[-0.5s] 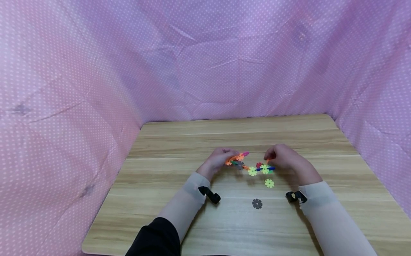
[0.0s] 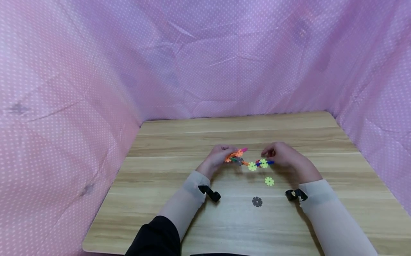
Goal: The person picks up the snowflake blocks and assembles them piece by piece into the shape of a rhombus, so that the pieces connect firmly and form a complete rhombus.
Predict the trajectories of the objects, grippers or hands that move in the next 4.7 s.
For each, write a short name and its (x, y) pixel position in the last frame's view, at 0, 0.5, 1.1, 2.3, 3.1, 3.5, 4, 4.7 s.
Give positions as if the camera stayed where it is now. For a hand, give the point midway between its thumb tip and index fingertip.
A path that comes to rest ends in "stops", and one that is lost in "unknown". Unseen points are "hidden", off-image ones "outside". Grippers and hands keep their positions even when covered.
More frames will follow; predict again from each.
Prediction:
multicolored snowflake block chain: (245, 164) (245, 163) (247, 165) (246, 171) (248, 177) (247, 174) (246, 171) (246, 169)
orange snowflake block: (232, 156) (232, 155) (234, 157) (235, 161) (234, 171) (232, 169) (231, 168) (231, 166)
orange snowflake block: (239, 153) (238, 152) (240, 155) (242, 159) (239, 167) (237, 164) (236, 163) (235, 161)
magenta snowflake block: (244, 150) (244, 150) (245, 151) (248, 157) (245, 162) (242, 160) (240, 158) (240, 156)
green snowflake block: hidden (269, 160) (265, 150) (253, 158) (249, 159) (246, 157) (244, 154) (243, 152)
left hand: (237, 151) (237, 150) (238, 152) (241, 156) (244, 159) (242, 157) (240, 155) (239, 154)
right hand: (265, 160) (268, 162) (265, 151) (253, 155) (249, 157) (259, 149) (271, 154) (272, 152)

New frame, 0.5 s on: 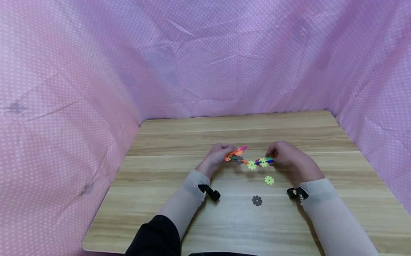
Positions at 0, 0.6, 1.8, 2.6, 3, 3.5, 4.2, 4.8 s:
multicolored snowflake block chain: (245, 162) (247, 164) (246, 170) (248, 176) (247, 173) (246, 170) stops
orange snowflake block: (232, 154) (234, 156) (235, 160) (234, 170) (232, 168) (231, 167) stops
orange snowflake block: (238, 151) (239, 154) (242, 158) (239, 166) (237, 163) (236, 162) stops
magenta snowflake block: (243, 149) (245, 150) (248, 156) (244, 161) (242, 159) (240, 157) stops
green snowflake block: (269, 159) (265, 149) (253, 157) (249, 158) (246, 156) (244, 153) (243, 151) (242, 150)
orange snowflake block: hidden hidden hidden hidden hidden (272, 153) (271, 152) (254, 147)
left hand: (236, 149) (238, 151) (241, 155) (244, 158) (242, 156) (240, 154) stops
right hand: (268, 161) (265, 150) (252, 154) (249, 156) (259, 148) (270, 153) (272, 151) (256, 148)

